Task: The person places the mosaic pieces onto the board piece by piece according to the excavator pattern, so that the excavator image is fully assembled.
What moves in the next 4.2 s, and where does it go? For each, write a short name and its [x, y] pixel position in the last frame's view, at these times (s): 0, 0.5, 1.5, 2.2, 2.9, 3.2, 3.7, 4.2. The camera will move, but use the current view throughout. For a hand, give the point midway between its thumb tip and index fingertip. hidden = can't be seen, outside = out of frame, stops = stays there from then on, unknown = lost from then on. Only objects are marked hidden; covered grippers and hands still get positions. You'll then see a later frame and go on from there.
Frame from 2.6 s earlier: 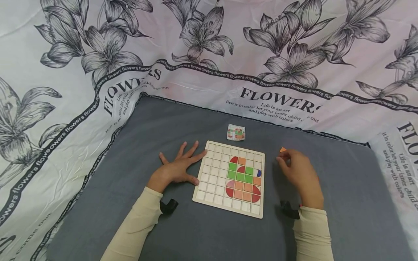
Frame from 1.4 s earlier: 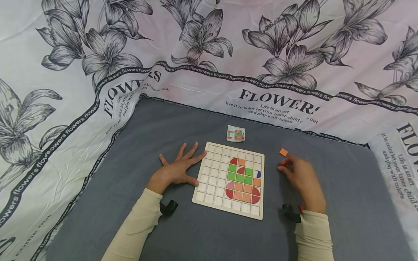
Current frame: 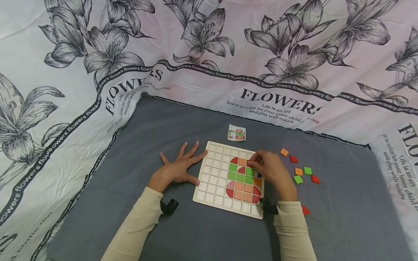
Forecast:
orange square tile: [284, 152] [284, 152] [282, 152] [260, 150] [226, 163] stops
right hand: [253, 163] [256, 159] [285, 151] [265, 151] [229, 163] [228, 165] [228, 165] [241, 164]

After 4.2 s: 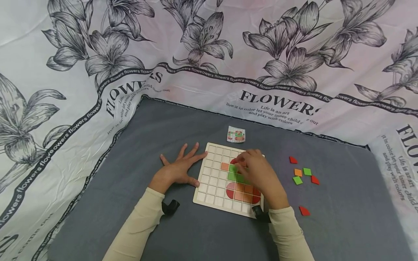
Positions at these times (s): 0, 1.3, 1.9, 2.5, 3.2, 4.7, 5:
green square tile: [297, 181] [297, 179] [275, 173] [231, 161] [217, 163] stops
right hand: [240, 165] [299, 181] [277, 175] [235, 162] [220, 164] [257, 149] [283, 150]

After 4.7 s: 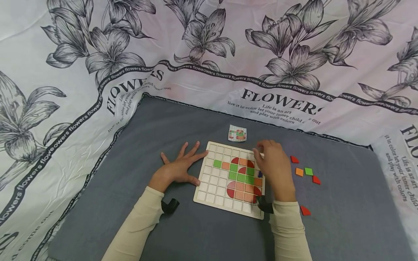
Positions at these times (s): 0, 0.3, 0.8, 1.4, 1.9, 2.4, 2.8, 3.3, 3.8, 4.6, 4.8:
red quarter-circle tile: [295, 159] [294, 159] [294, 159] [279, 153] [245, 148] [215, 158] [209, 161] stops
right hand: [259, 148] [284, 149] [297, 160] [283, 153] [249, 149] [219, 159] [213, 163] [212, 164] [217, 157] [308, 160] [317, 169]

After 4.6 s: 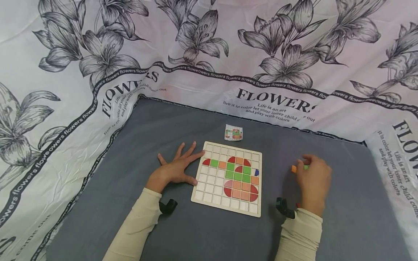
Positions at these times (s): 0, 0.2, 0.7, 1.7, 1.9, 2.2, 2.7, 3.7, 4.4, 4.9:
green square tile: [306, 167] [306, 167] [302, 166] [221, 161] [209, 168] [206, 169] stops
right hand: [303, 158] [312, 167] [305, 168] [225, 162] [214, 167] [211, 168] [209, 170] [268, 154] [298, 166] [292, 163]

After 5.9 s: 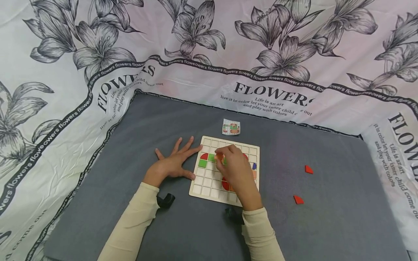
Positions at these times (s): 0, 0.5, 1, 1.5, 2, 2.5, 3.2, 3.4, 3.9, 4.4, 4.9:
orange square tile: [219, 156] [207, 164] [202, 166] [200, 168] stops
red quarter-circle tile: [298, 200] [298, 200] [298, 200] [298, 200] [298, 200] [298, 200] [298, 197] [298, 197] [298, 195] [271, 182] [216, 176]
right hand: [220, 156] [209, 166] [204, 167] [202, 170] [202, 171] [207, 170] [285, 184] [295, 195] [296, 193] [274, 180] [219, 177]

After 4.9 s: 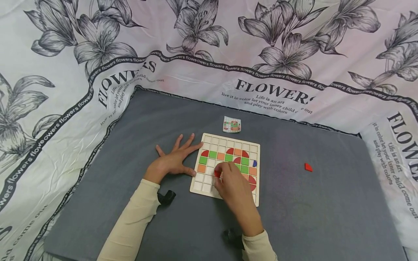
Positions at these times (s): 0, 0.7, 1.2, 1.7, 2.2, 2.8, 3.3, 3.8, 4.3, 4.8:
red quarter-circle tile: [217, 173] [200, 177] stops
red quarter-circle tile: [308, 167] [308, 167] [308, 167] [308, 167] [308, 167] [308, 167] [307, 166] [308, 165] [299, 166] [267, 158]
right hand: [220, 175] [202, 178] [201, 177] [203, 176] [209, 174] [265, 162] [311, 166] [313, 165] [299, 162] [272, 157]

